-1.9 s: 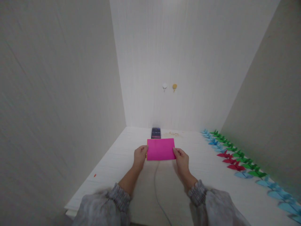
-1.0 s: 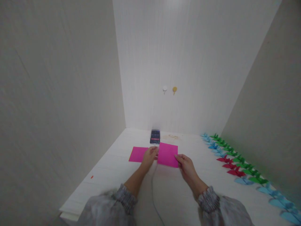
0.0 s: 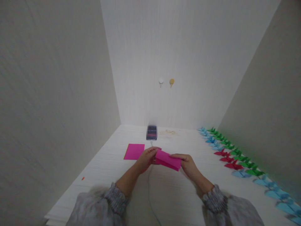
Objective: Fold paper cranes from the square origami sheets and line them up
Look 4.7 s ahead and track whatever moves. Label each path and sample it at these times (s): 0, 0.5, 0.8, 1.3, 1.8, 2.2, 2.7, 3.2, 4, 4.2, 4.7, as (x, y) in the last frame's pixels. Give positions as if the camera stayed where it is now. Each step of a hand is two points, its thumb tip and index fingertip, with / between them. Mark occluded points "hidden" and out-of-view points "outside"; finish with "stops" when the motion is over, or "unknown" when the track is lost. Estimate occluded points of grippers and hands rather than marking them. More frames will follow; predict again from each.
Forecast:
pink origami sheet: (167, 160) (168, 158) (164, 162) (168, 155) (167, 163) (169, 161) (170, 160) (170, 161) (174, 174) (173, 171) (172, 167)
left hand: (157, 150)/(161, 150) (154, 145)/(163, 152) (161, 155)/(165, 152) (162, 153)/(167, 153) (167, 165)/(166, 162) (163, 154)/(162, 155) (164, 156)/(164, 156) (164, 155)/(164, 155) (168, 165)/(168, 165) (167, 162)/(166, 160) (165, 156)/(164, 155)
right hand: (173, 160)/(170, 155) (175, 160)/(168, 158) (169, 167)/(164, 165) (173, 155)/(171, 159) (170, 158)/(171, 152) (171, 157)/(170, 159) (171, 156)/(172, 160) (171, 157)/(172, 160) (170, 159)/(167, 160) (172, 156)/(169, 158) (173, 154)/(170, 152)

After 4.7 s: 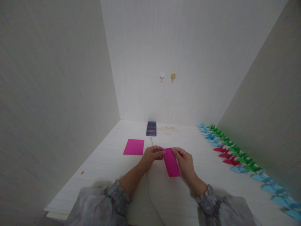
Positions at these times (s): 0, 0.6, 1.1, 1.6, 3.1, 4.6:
pink origami sheet: (171, 163) (169, 163) (169, 161) (166, 172) (174, 160) (166, 153)
left hand: (165, 152)/(164, 151) (163, 149)/(164, 151) (165, 151)/(165, 154) (168, 159)/(166, 161) (168, 158)/(168, 163) (164, 150)/(165, 152)
right hand: (173, 150)/(170, 148) (173, 151)/(169, 149) (174, 150)/(170, 148) (167, 154)/(166, 155) (179, 147)/(178, 148) (169, 153)/(170, 159)

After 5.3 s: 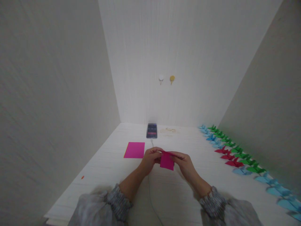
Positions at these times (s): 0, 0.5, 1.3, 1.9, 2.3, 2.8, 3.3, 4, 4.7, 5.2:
left hand: (164, 154)/(164, 152) (166, 155)/(168, 156) (166, 154)/(167, 154) (167, 157)/(166, 154) (167, 156)/(166, 154) (167, 155)/(167, 156) (165, 155)/(166, 157) (164, 157)/(167, 160) (166, 155)/(165, 157) (168, 158)/(167, 159)
right hand: (171, 156)/(168, 153) (173, 156)/(168, 152) (175, 155)/(170, 151) (173, 153)/(170, 155) (173, 153)/(170, 156) (174, 153)/(171, 157) (173, 157)/(171, 154) (173, 156)/(172, 158) (174, 153)/(177, 148) (170, 157)/(171, 162)

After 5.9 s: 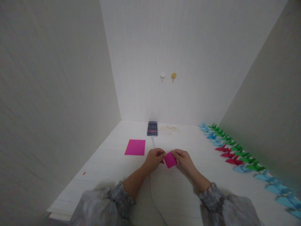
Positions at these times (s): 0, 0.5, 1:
pink origami sheet: (170, 160) (170, 164) (170, 166)
left hand: (167, 154)/(166, 156) (169, 157)/(166, 159) (170, 160)/(166, 161)
right hand: (171, 151)/(171, 157) (169, 156)/(169, 161) (171, 159)/(170, 163)

